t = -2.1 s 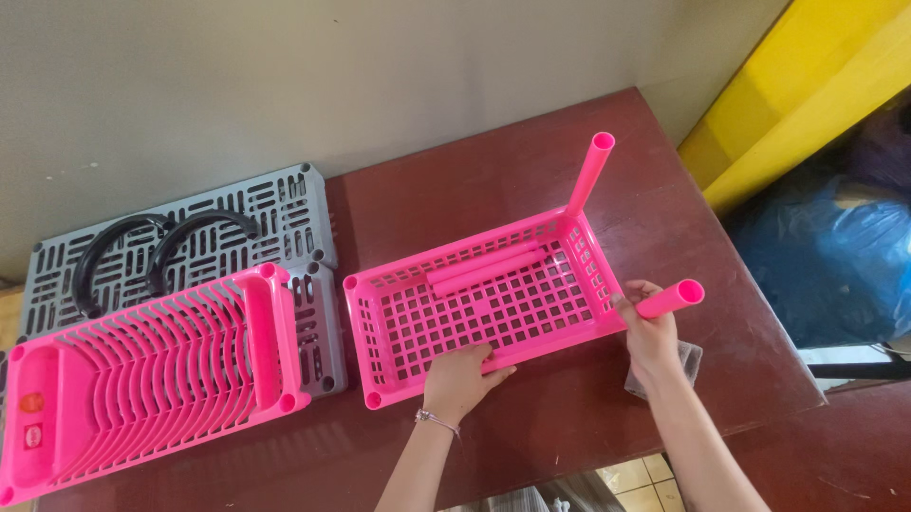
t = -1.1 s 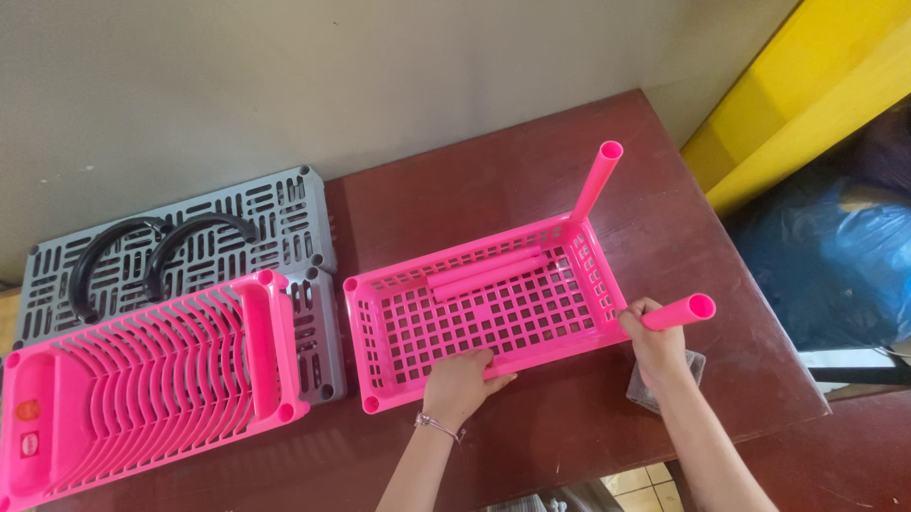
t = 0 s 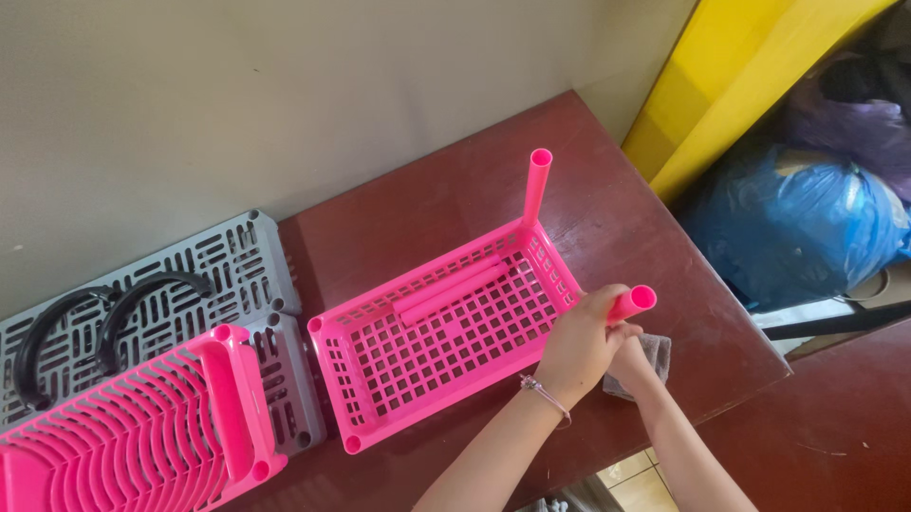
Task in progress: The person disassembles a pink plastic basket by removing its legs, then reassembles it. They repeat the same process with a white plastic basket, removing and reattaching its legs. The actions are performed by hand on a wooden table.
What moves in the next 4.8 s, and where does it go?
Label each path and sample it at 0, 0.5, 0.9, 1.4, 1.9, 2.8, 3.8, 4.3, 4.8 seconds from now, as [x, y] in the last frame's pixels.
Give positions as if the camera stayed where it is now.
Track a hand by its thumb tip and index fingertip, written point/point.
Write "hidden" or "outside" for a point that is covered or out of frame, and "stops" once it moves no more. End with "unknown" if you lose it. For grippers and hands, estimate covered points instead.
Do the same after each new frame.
pink lattice basket: [453, 330] [450, 325] [446, 325] [449, 330] [449, 340] [460, 353] stops
pink tube leg: [623, 306] [621, 308] [615, 306] [620, 309] [632, 304] [460, 353] stops
pink tube leg: [535, 189] [535, 189] [535, 189] [535, 189] [535, 189] [535, 189] [547, 219] stops
left hand: [630, 324]/[631, 296] [626, 319]/[616, 302] [648, 331]/[621, 303] [657, 306]/[641, 311] [678, 309]/[646, 320] [471, 358]/[428, 348] [534, 408]/[532, 385] stops
right hand: [582, 335]/[584, 307] [585, 328]/[586, 320] [574, 329]/[576, 295] [574, 334]/[576, 318] [580, 335]/[581, 317] [559, 310]/[579, 261] [534, 246]/[535, 235] [539, 250]/[534, 242] [537, 250]/[529, 241]

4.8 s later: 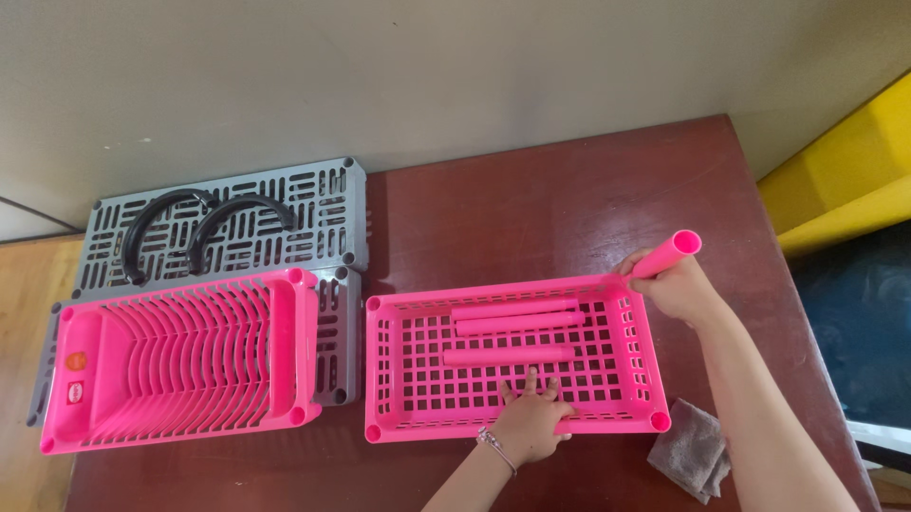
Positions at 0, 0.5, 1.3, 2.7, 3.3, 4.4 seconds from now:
pink lattice basket: [512, 358] [512, 359] [513, 357] [504, 375] [495, 359] [495, 359]
pink tube leg: [660, 259] [658, 258] [660, 263] [514, 319] [495, 312] [495, 312]
pink slotted dish rack tray: [182, 360] [182, 360] [182, 360] [182, 360] [182, 360] [211, 341]
left hand: [568, 442]/[575, 416] [568, 441]/[576, 416] [569, 439]/[574, 415] [474, 420]/[468, 412] [333, 416]/[336, 388] [50, 457]/[43, 460]
right hand: [626, 281]/[620, 268] [629, 279]/[623, 265] [628, 273]/[629, 263] [525, 363]/[525, 321] [458, 359]/[475, 316] [358, 357]/[365, 322]

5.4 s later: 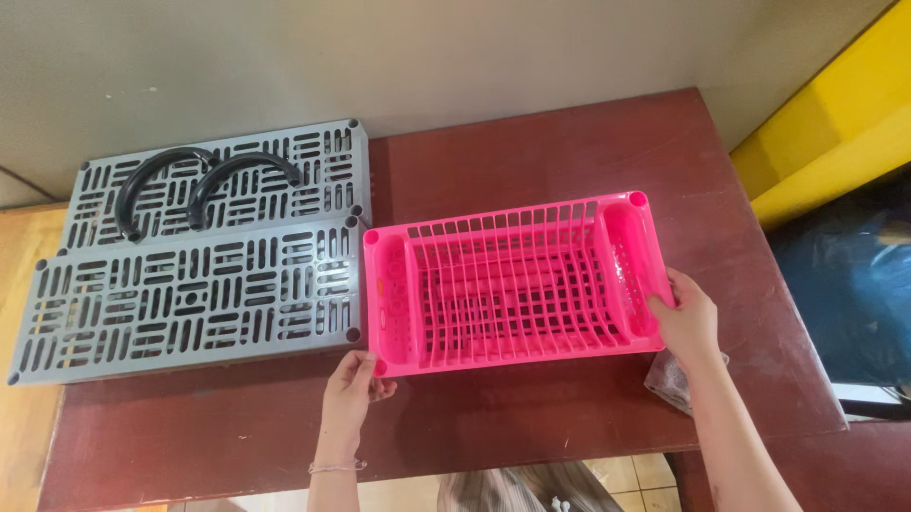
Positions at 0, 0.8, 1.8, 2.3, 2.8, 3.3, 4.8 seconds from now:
pink lattice basket: [515, 302] [515, 302] [515, 302] [515, 302] [510, 293] [509, 289] [492, 195]
pink slotted dish rack tray: [512, 284] [516, 284] [517, 284] [527, 287] [516, 280] [509, 274] [488, 166]
left hand: [370, 357]/[379, 366] [403, 333]/[373, 301] [403, 325]/[406, 306] [419, 319]/[394, 281] [418, 318]/[411, 316] [475, 368]/[457, 325] [432, 289]/[408, 242]
right hand: [650, 299]/[658, 269] [651, 307]/[662, 255] [649, 295]/[658, 257] [655, 277]/[685, 252] [649, 285]/[651, 282] [626, 356]/[620, 273] [554, 256]/[553, 221]

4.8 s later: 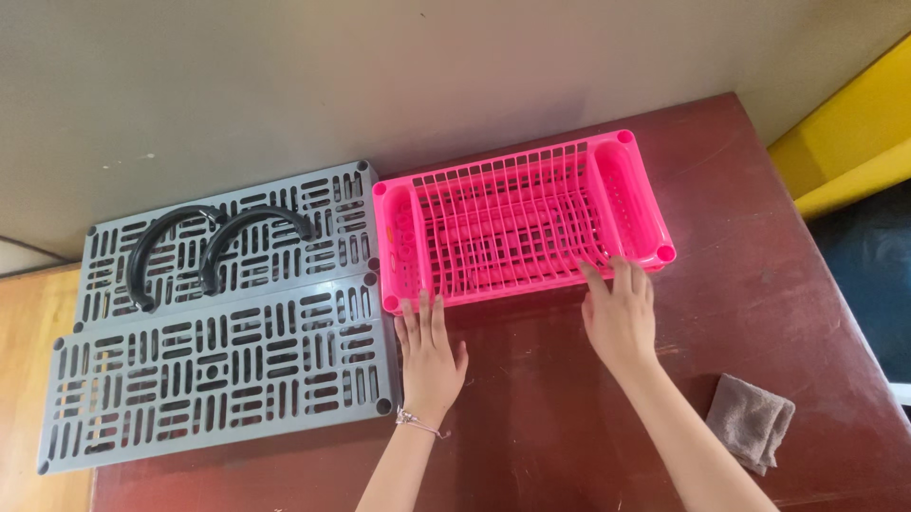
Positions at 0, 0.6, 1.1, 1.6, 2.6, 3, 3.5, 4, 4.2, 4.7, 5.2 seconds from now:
pink lattice basket: [520, 245] [506, 213] [505, 212] [507, 223] stops
pink slotted dish rack tray: [515, 220] [504, 186] [504, 185] [712, 235] stops
left hand: [461, 342]/[433, 296] [467, 311]/[426, 259] [460, 308]/[427, 255] [478, 284]/[447, 241] outside/[868, 453] outside outside outside outside outside outside
right hand: [589, 299]/[585, 262] [586, 289]/[575, 228] [588, 275]/[574, 224] [599, 296]/[617, 239] [848, 498]/[898, 473] outside outside outside outside outside unknown

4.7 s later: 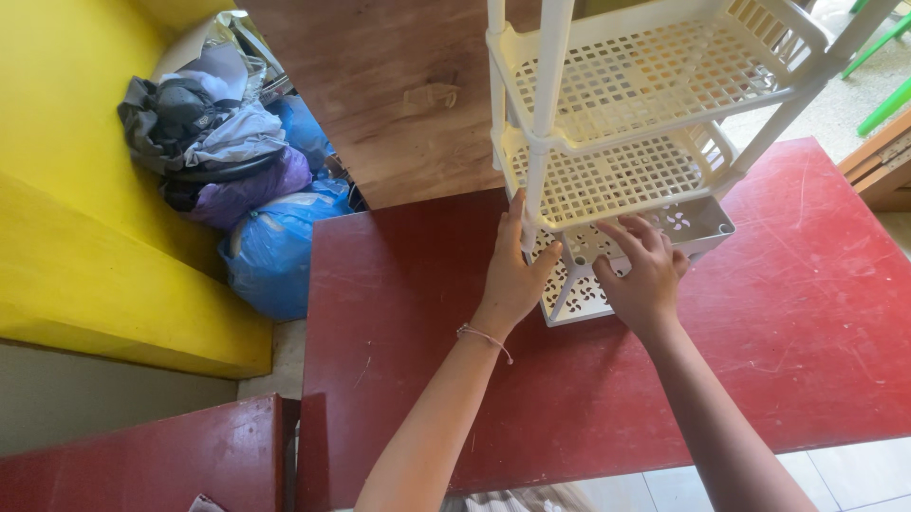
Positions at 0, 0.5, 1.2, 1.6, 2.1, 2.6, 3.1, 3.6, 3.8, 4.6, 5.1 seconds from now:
white tiered basket rack: [641, 107] [649, 126] [629, 146] [476, 187] [413, 291] [413, 369] [394, 402] [396, 419] [379, 438] outside outside
white lattice basket tray: hidden hidden hidden hidden [413, 196] [409, 303] [385, 322] [357, 335] [324, 353] outside outside
left hand: [556, 247]/[521, 189] [558, 243]/[546, 219] [509, 240]/[511, 236] [382, 275]/[386, 279] [333, 376]/[324, 375] [357, 416]/[353, 405] [329, 440]/[316, 403] [316, 474]/[305, 449] [292, 509]/[272, 480] outside outside
right hand: [600, 263]/[601, 228] [721, 205]/[803, 176] [727, 192]/[752, 170] [577, 228]/[591, 203] [480, 308]/[481, 295] [480, 360]/[484, 347] [503, 287]/[486, 283] [477, 283]/[452, 276] [455, 282]/[422, 273] outside outside

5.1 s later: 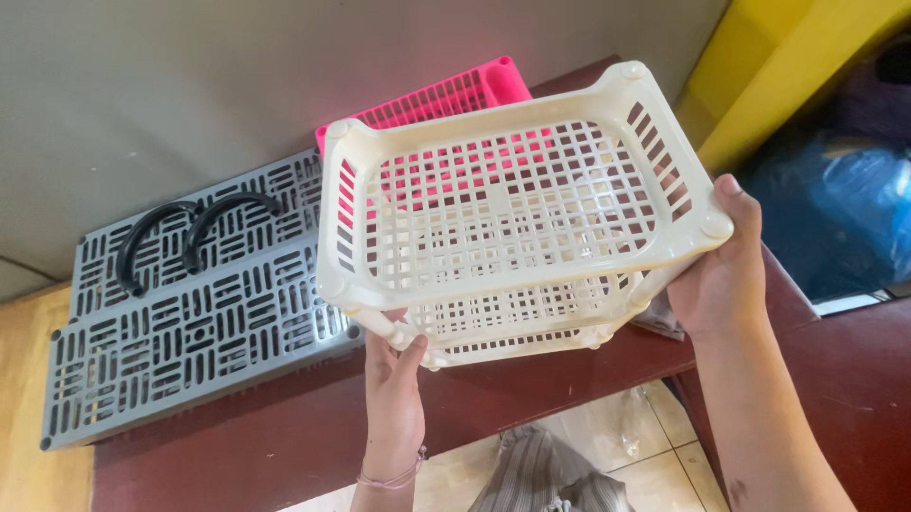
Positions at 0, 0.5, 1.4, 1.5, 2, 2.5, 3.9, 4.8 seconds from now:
white tiered basket rack: [510, 313] [489, 313] [516, 308] [516, 308] [516, 308] [516, 308] [480, 259] [483, 256]
white lattice basket tray: [505, 196] [475, 203] [488, 202] [484, 192] [489, 194] [486, 192] [676, 188] [654, 208]
left hand: [422, 339]/[404, 303] [392, 334]/[355, 291] [349, 308]/[346, 276] [350, 311]/[339, 275] [350, 315]/[349, 286] [346, 300]/[341, 276] [575, 299]/[575, 269] [573, 289]/[576, 266]
right hand: [733, 180]/[665, 159] [697, 169]/[657, 162] [660, 206]/[634, 178] [661, 210]/[635, 182] [688, 205]/[635, 189] [665, 198]/[638, 180] [773, 228]/[753, 214] [715, 245]/[732, 229]

